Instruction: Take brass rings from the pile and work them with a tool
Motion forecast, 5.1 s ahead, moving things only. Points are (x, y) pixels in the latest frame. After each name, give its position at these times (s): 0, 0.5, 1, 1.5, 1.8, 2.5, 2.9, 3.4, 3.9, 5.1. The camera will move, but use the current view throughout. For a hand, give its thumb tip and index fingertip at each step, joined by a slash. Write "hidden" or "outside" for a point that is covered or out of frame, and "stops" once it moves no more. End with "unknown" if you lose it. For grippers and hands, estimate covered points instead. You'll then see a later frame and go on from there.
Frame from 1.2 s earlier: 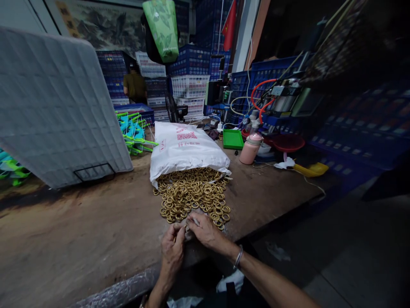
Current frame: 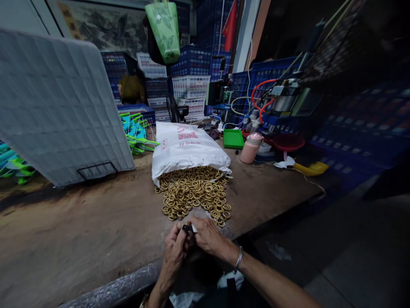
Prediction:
small snips with black blades and white handle: (192, 228) (198, 218) (192, 209) (197, 212) (197, 214) (196, 217) (196, 216) (192, 223) (191, 225) (202, 202)
handful of brass rings: (184, 234) (190, 241) (178, 251) (182, 227) (184, 227) (185, 230) (185, 230) (183, 230) (183, 231) (181, 237)
left hand: (187, 226)/(185, 233) (189, 233)/(190, 242) (181, 233)/(184, 230) (183, 223)/(182, 218) (188, 221)/(189, 224) (187, 223)/(188, 234) (186, 225)/(187, 234) (183, 223)/(184, 230) (183, 224)/(184, 232) (183, 223)/(183, 220)
right hand: (198, 234)/(190, 228) (206, 223)/(200, 218) (200, 207)/(195, 205) (195, 215)/(195, 217) (191, 223)/(194, 225) (189, 219)/(190, 223) (189, 217)/(188, 223) (197, 229)/(189, 226) (197, 230)/(190, 226) (197, 203)/(197, 207)

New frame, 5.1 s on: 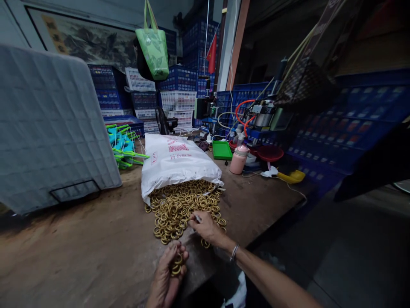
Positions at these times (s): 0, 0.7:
small snips with black blades and white handle: (197, 219) (190, 235)
handful of brass rings: (177, 264) (175, 256)
right hand: (191, 221)/(192, 226) (181, 236)/(187, 246)

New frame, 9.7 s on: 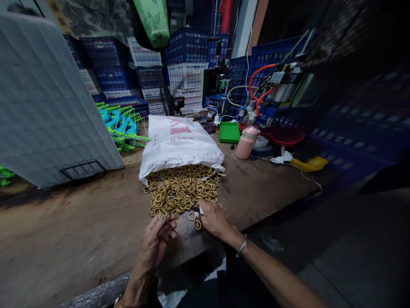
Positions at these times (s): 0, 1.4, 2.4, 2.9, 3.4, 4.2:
small snips with black blades and white handle: (199, 210) (195, 209) (191, 213) (186, 222) (189, 213) (199, 186)
handful of brass rings: (168, 223) (179, 220) (181, 224) (179, 226) (180, 230) (175, 235)
left hand: (167, 217)/(168, 219) (183, 220)/(184, 221) (182, 221)/(185, 227) (179, 223)/(180, 226) (181, 227)/(180, 233) (176, 218)/(177, 220)
right hand: (205, 212)/(198, 210) (186, 212)/(189, 218) (183, 212)/(187, 222) (192, 226)/(185, 225) (196, 218)/(191, 214) (205, 189)/(202, 185)

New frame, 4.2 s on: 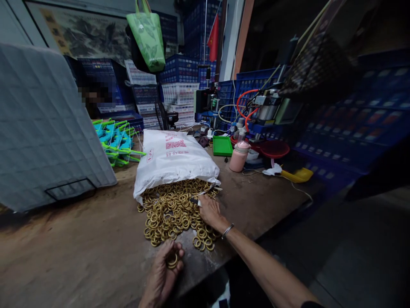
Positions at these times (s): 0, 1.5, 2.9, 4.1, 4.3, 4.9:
small snips with black blades and white handle: (197, 202) (185, 239) (187, 215) (186, 233) stops
handful of brass rings: (173, 261) (176, 248) (167, 272) (175, 246) stops
left hand: (175, 241)/(175, 243) (176, 242)/(177, 247) (169, 248)/(170, 254) (175, 241)/(177, 250) stops
right hand: (202, 206)/(199, 201) (185, 241)/(183, 244) (189, 219)/(189, 218) (177, 237)/(179, 241) (177, 233)/(179, 242) (174, 234)/(177, 245)

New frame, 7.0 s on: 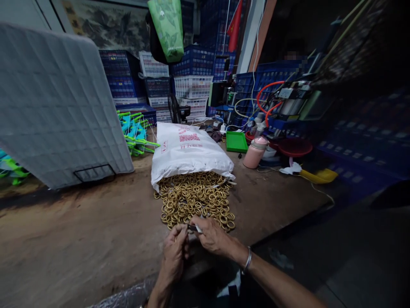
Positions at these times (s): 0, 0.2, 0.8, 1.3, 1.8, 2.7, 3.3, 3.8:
small snips with black blades and white handle: (197, 228) (197, 226) (198, 222) (192, 232) (200, 204) (197, 215) (198, 221) (197, 220)
handful of brass rings: (187, 233) (183, 237) (188, 237) (185, 238) (183, 258) (184, 243) (185, 232) (188, 233)
left hand: (185, 228)/(187, 230) (186, 229)/(187, 232) (187, 233)/(187, 242) (186, 231)/(186, 236) (184, 235)/(188, 241) (188, 225)/(188, 225) (191, 228)/(191, 231) (189, 228)/(190, 235)
right hand: (197, 232)/(193, 232) (190, 226)/(193, 235) (191, 223)/(191, 231) (198, 237)/(192, 232) (207, 208)/(204, 207) (204, 217)/(199, 213) (189, 221)/(195, 233) (191, 223)/(192, 230)

